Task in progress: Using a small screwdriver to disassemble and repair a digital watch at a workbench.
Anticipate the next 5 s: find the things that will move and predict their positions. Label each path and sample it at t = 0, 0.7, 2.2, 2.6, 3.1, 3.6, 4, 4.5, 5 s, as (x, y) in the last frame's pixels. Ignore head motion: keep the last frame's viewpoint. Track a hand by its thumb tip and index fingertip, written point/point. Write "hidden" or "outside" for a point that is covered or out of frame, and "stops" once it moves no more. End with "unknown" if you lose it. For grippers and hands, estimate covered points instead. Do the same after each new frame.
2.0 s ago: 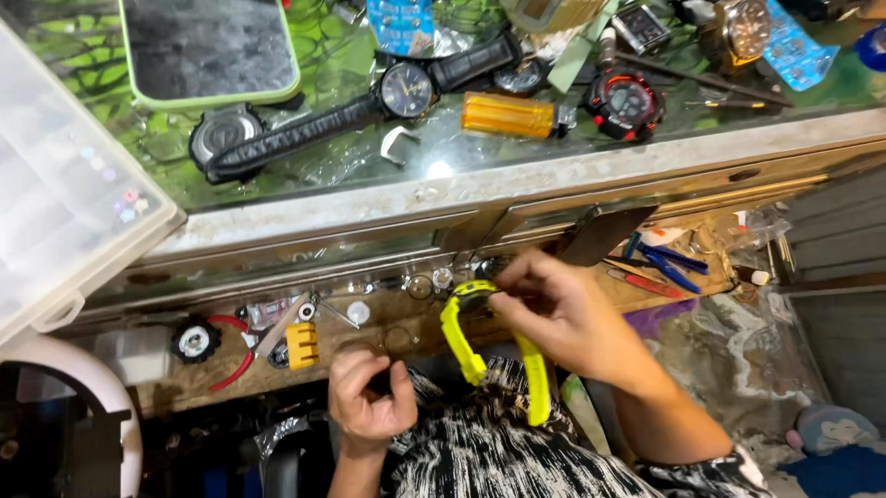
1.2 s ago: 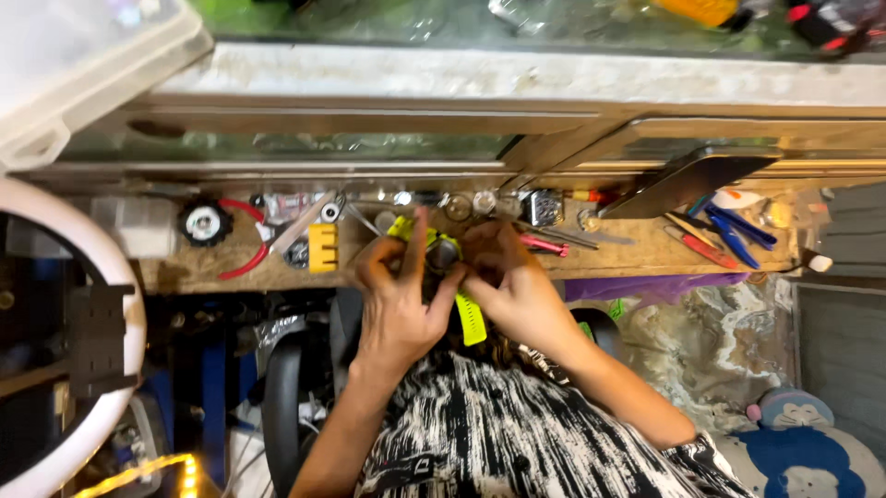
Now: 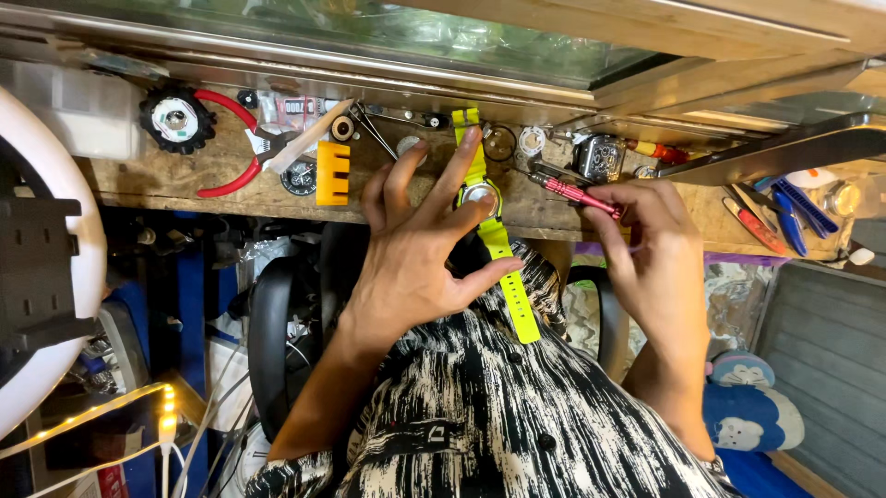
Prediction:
small red screwdriver: (574, 194) (559, 208) (552, 228) (555, 240) (573, 256) (541, 216) (528, 226) (530, 219) (528, 216)
right hand: (593, 210)/(597, 194) (582, 209)/(582, 196) (543, 233)/(552, 216) (547, 259)/(537, 230) (563, 264)/(529, 241) (535, 229)/(553, 210) (524, 262)/(530, 243) (515, 250)/(547, 223) (530, 244)/(552, 238)

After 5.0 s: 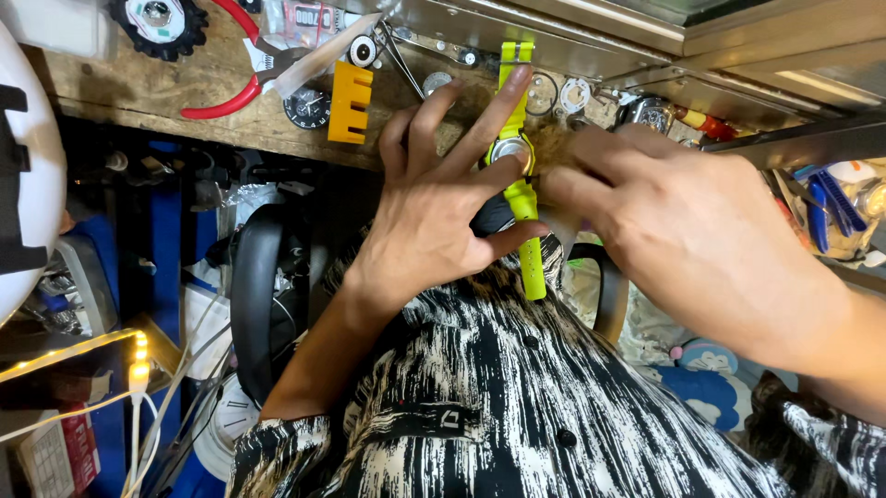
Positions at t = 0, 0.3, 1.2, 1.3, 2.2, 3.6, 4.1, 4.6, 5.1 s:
small red screwdriver: (556, 180) (556, 178) (567, 179) (566, 178) (555, 171) hidden (633, 92) (559, 117) (556, 120)
left hand: (555, 231)/(519, 171) (558, 225)/(520, 169) (555, 231)/(523, 161) (556, 231)/(521, 161) (554, 226)/(523, 159) (551, 226)/(524, 157) (550, 228)/(523, 157) (543, 225)/(529, 149) (525, 227)/(523, 154)
right hand: (569, 209)/(597, 204) (561, 202)/(602, 188) (524, 231)/(560, 145) (550, 208)/(561, 156) (563, 196)/(588, 175) (575, 201)/(564, 158) (647, 148)/(597, 147) (534, 185)/(536, 158) (532, 177)/(540, 160)

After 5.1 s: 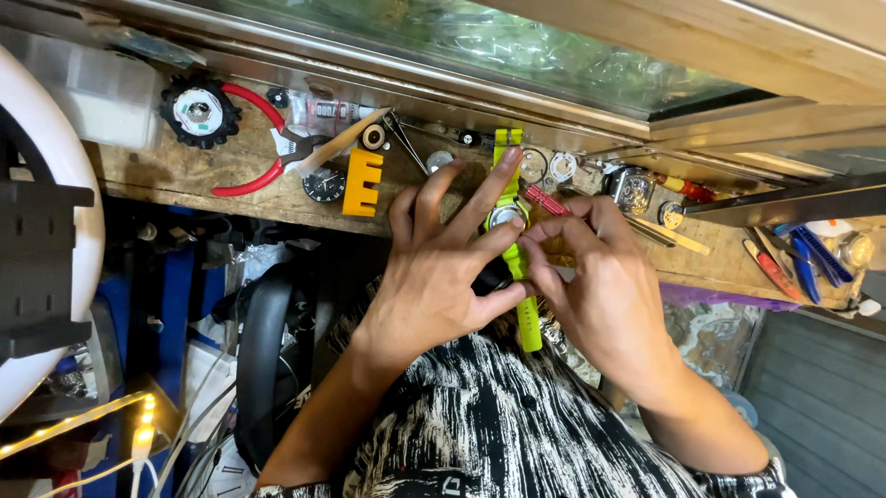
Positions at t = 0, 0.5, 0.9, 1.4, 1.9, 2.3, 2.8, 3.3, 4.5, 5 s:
small red screwdriver: (545, 201) (538, 197) (545, 202) (542, 194) (588, 175) (597, 177) (607, 219) (582, 210) (580, 188) (576, 180)
right hand: (527, 250)/(534, 234) (523, 252)/(533, 237) (522, 250)/(534, 240) (521, 256)/(530, 240) (554, 213)/(570, 211) (559, 207)/(571, 197) (610, 233)/(633, 194) (592, 202)/(597, 198) (544, 182)/(610, 195) (536, 179)/(610, 192)

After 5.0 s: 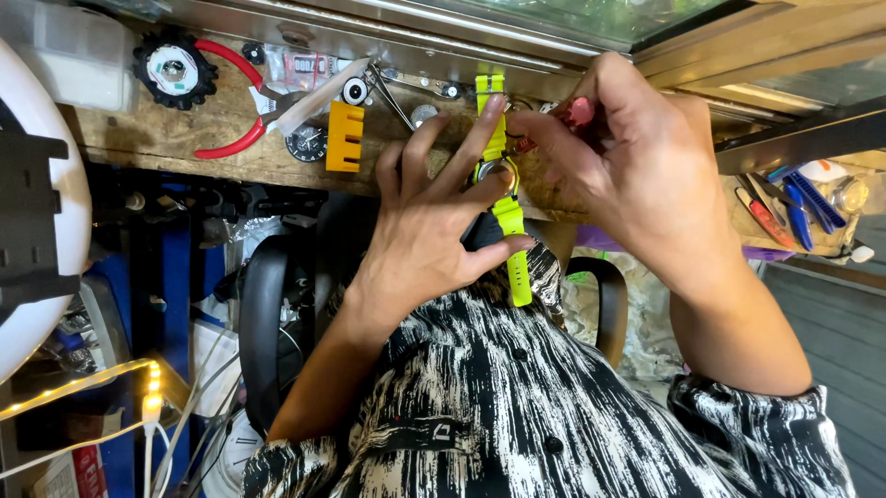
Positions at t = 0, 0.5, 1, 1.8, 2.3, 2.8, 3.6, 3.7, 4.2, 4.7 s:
small red screwdriver: (565, 119) (549, 135) (534, 151) hidden hidden (544, 148) (550, 146) (550, 146) (554, 144) (533, 139)
left hand: (533, 248)/(504, 191) (537, 247)/(502, 189) (539, 242)/(519, 176) (540, 242)/(514, 183) (540, 243)/(503, 183) (539, 242)/(514, 183) (538, 245)/(505, 186) (541, 243)/(503, 186) (535, 245)/(502, 190) (535, 244)/(515, 182)
right hand: (525, 121)/(600, 129) (532, 156)/(602, 145) (511, 174)/(536, 129) (509, 157)/(564, 143) (584, 168)/(550, 163) (513, 180)/(542, 133) (528, 140)/(584, 171) (569, 170)/(540, 158) (563, 159)/(555, 131) (510, 161)/(531, 150)

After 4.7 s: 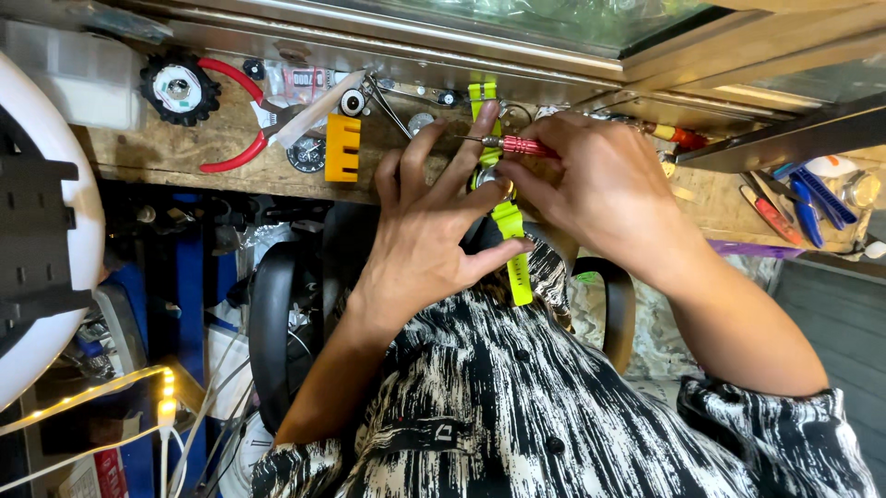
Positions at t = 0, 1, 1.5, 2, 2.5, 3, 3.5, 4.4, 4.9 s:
neon yellow digital watch: (493, 181) (493, 179) (493, 177) (495, 173) (502, 178) (510, 183) (523, 183) (519, 168) (517, 169)
small red screwdriver: (526, 145) (549, 156) (563, 150) (587, 214) (602, 212) (654, 169) (651, 184) (625, 181) (601, 153)
left hand: (532, 249)/(509, 188) (531, 253)/(503, 198) (536, 250)/(503, 196) (558, 238)/(512, 169) (513, 210)/(446, 171) (463, 163)/(476, 114) (525, 236)/(506, 215) (545, 226)/(527, 169) (544, 219)/(518, 168)
right hand: (503, 167)/(524, 156) (526, 175)/(556, 154) (556, 165)/(562, 169) (552, 228)/(557, 223) (571, 220)/(565, 231) (621, 181)/(621, 195) (576, 177)/(610, 187) (631, 206)/(647, 171) (588, 160)/(597, 149)

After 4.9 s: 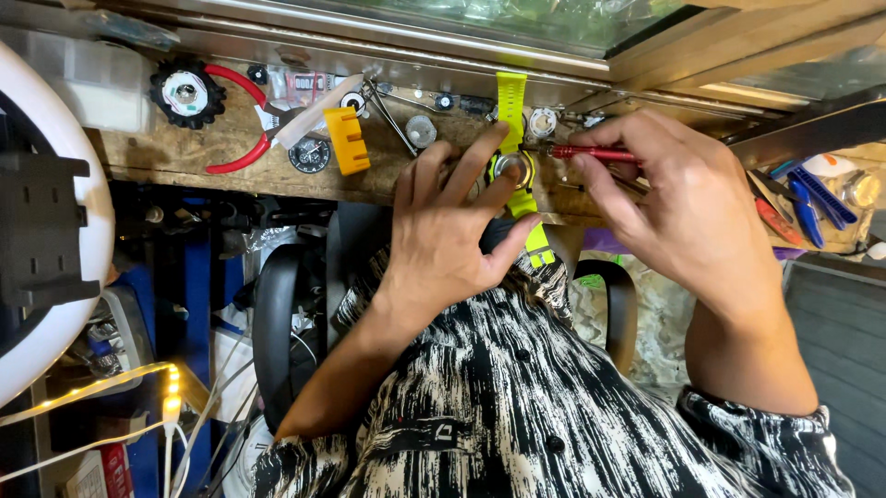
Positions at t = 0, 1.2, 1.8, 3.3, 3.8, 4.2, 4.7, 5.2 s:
small red screwdriver: (592, 154) (585, 159) (582, 157) hidden hidden (553, 154) hidden hidden
left hand: (540, 219)/(513, 170) (540, 223)/(508, 185) (541, 227)/(508, 189) (539, 223)/(518, 186) (535, 223)/(510, 182) (538, 224)/(511, 190) stops
right hand: (580, 161)/(589, 150) (571, 168)/(585, 158) (559, 162)/(584, 147) (517, 173)/(597, 146) (558, 171)/(552, 175) (529, 187)/(560, 128) (534, 163)/(559, 164) (527, 173)/(598, 153)

